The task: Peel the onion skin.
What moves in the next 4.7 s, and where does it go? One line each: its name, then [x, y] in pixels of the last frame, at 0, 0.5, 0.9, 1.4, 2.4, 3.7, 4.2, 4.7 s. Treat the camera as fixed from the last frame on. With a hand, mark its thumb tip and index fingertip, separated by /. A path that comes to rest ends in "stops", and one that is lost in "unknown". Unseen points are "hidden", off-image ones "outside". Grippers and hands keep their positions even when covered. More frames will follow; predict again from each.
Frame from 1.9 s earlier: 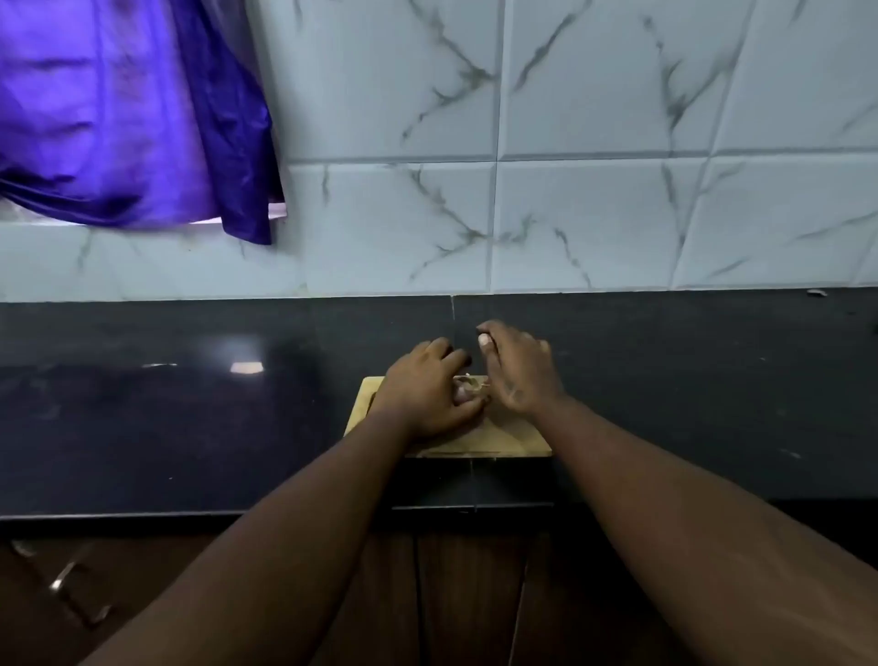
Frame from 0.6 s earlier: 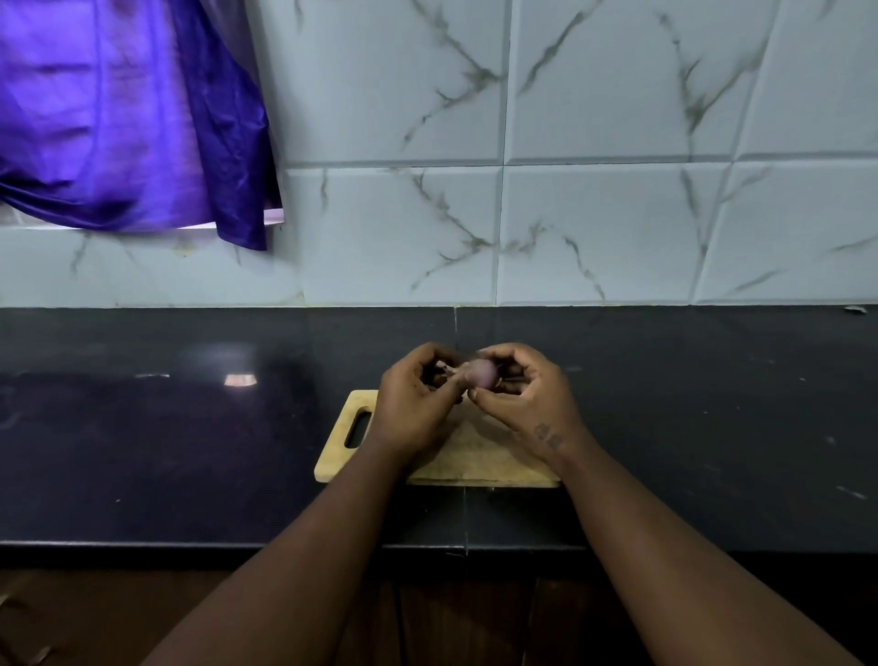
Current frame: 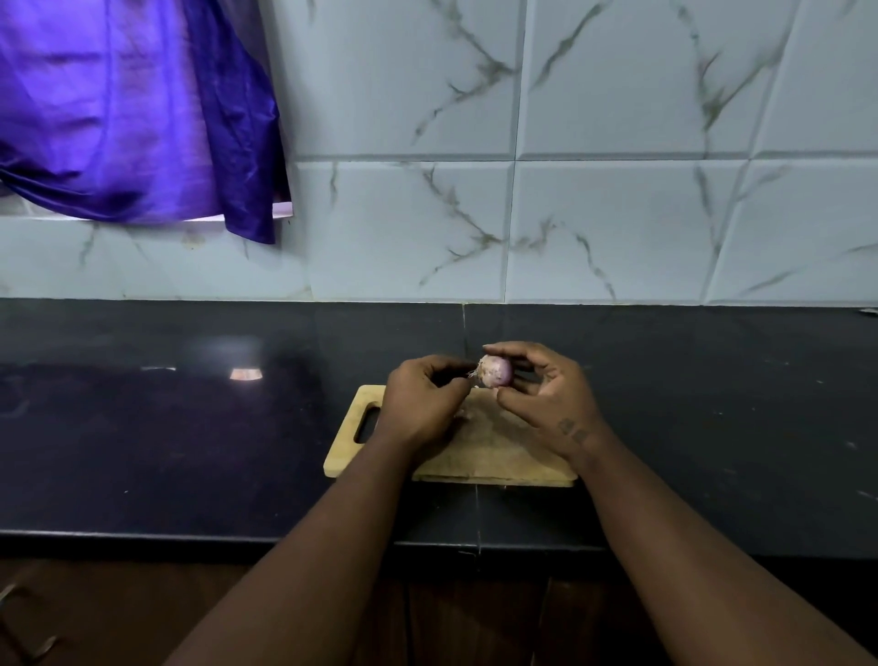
left hand: [461, 380]/[478, 370] [478, 369]/[477, 354] [468, 369]/[471, 371] [479, 367]/[477, 373] [470, 367]/[478, 361] [479, 369]/[476, 355] [465, 366]/[471, 356] [467, 370]/[471, 356]
right hand: [497, 392]/[490, 353] [486, 381]/[493, 344] [493, 366]/[497, 340] [489, 375]/[495, 352] [486, 388]/[498, 346] stops

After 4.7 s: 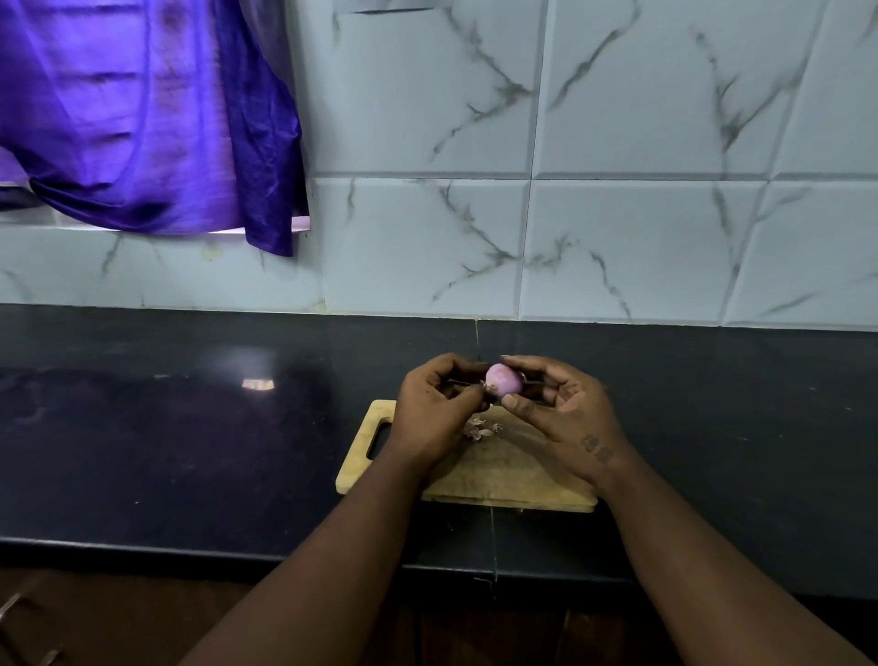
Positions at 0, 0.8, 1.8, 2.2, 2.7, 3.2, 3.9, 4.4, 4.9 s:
left hand: [484, 388]/[488, 374] [487, 386]/[491, 377] [485, 385]/[484, 370] [487, 386]/[485, 371] [467, 374]/[475, 372] [464, 375]/[475, 377] [474, 383]/[479, 376] [476, 383]/[482, 380] [477, 375]/[482, 372]

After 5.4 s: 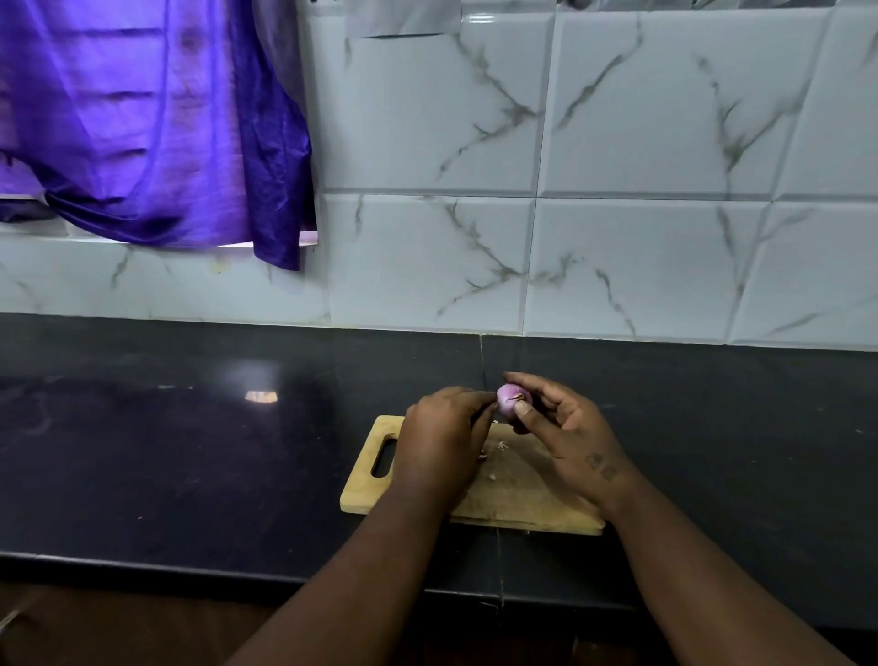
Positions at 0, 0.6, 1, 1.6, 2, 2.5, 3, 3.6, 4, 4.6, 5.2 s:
left hand: [497, 400]/[500, 389] [494, 397]/[496, 392] [494, 399]/[492, 398] [479, 395]/[482, 404] [504, 410]/[505, 382] [512, 417]/[499, 406] [513, 412]/[500, 399] [516, 414]/[500, 407] [510, 410]/[498, 397] [509, 408]/[506, 408] [512, 412]/[502, 371]
right hand: [516, 406]/[508, 376] [518, 403]/[509, 375] [516, 406]/[505, 378] [521, 404]/[509, 376] [537, 387]/[512, 385] [535, 388]/[508, 392] [531, 388]/[509, 390] [537, 379]/[505, 395] [539, 382]/[510, 388] [542, 380]/[516, 389] [517, 404]/[519, 385]

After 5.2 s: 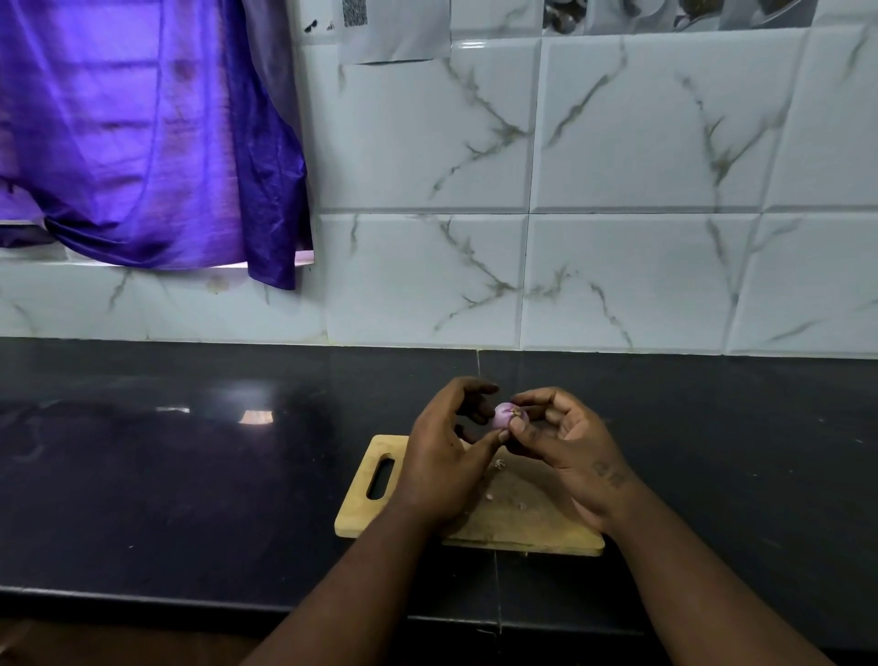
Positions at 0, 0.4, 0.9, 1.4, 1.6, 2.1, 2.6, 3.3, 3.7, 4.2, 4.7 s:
left hand: [506, 430]/[496, 389] [503, 431]/[502, 387] [504, 430]/[496, 376] [502, 439]/[503, 374] [501, 438]/[502, 369] [497, 433]/[493, 360] [493, 433]/[514, 381] [478, 417]/[485, 379] [492, 418]/[481, 377] [498, 416]/[481, 381] [472, 418]/[467, 387]

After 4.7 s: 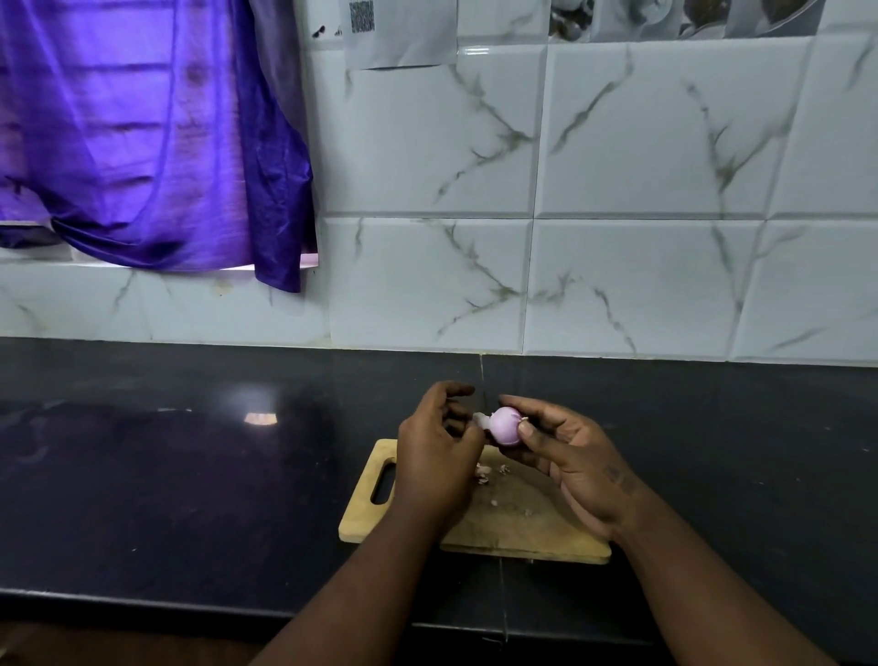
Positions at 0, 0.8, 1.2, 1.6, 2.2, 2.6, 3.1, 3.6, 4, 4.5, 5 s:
small red onion: [506, 426] [516, 420] [514, 420] [513, 428] [513, 427] [512, 430] [504, 430] [512, 421] [513, 421] [514, 418] [515, 408]
left hand: [477, 423]/[473, 392] [491, 428]/[491, 394] [492, 421]/[491, 380] [496, 426]/[497, 393] [490, 424]/[492, 388] [494, 426]/[499, 386] [474, 415]/[479, 387] [490, 417]/[491, 389] [505, 419]/[499, 399] [494, 415]/[495, 392] [476, 422]/[481, 388]
right hand: [519, 429]/[505, 401] [519, 432]/[518, 401] [516, 433]/[515, 401] [509, 439]/[510, 403] [511, 439]/[511, 404] [509, 441]/[512, 407] [506, 445]/[512, 403] [515, 436]/[517, 399] [516, 433]/[515, 402] [519, 430]/[517, 398] [526, 422]/[520, 392]

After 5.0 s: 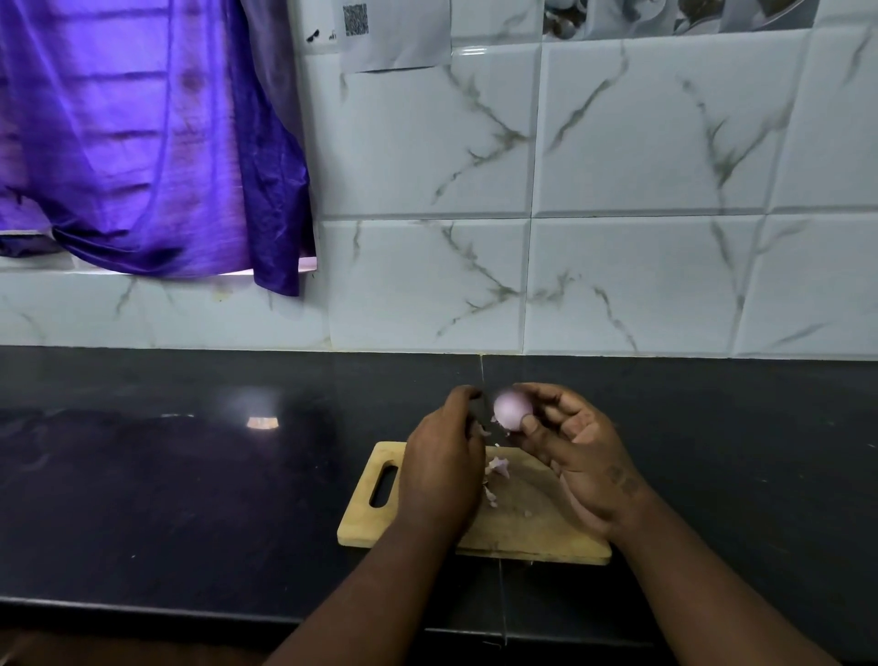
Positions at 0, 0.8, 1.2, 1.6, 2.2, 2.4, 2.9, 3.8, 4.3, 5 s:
small red onion: [513, 409] [514, 431] [511, 432] [509, 422] [510, 428] [508, 427] [506, 417] [514, 419] [522, 414] [510, 426]
left hand: [474, 423]/[479, 389] [500, 425]/[496, 397] [481, 424]/[482, 389] [472, 416]/[477, 390] [502, 436]/[503, 390] [499, 434]/[498, 387] [454, 419]/[446, 389] [495, 428]/[490, 368] [501, 440]/[490, 369] [495, 428]/[498, 389]
right hand: [524, 423]/[518, 392] [501, 454]/[509, 412] [500, 458]/[510, 417] [507, 440]/[507, 399] [504, 449]/[507, 413] [504, 451]/[508, 409] [512, 438]/[510, 396] [526, 419]/[513, 400] [534, 412]/[522, 400] [521, 421]/[514, 415]

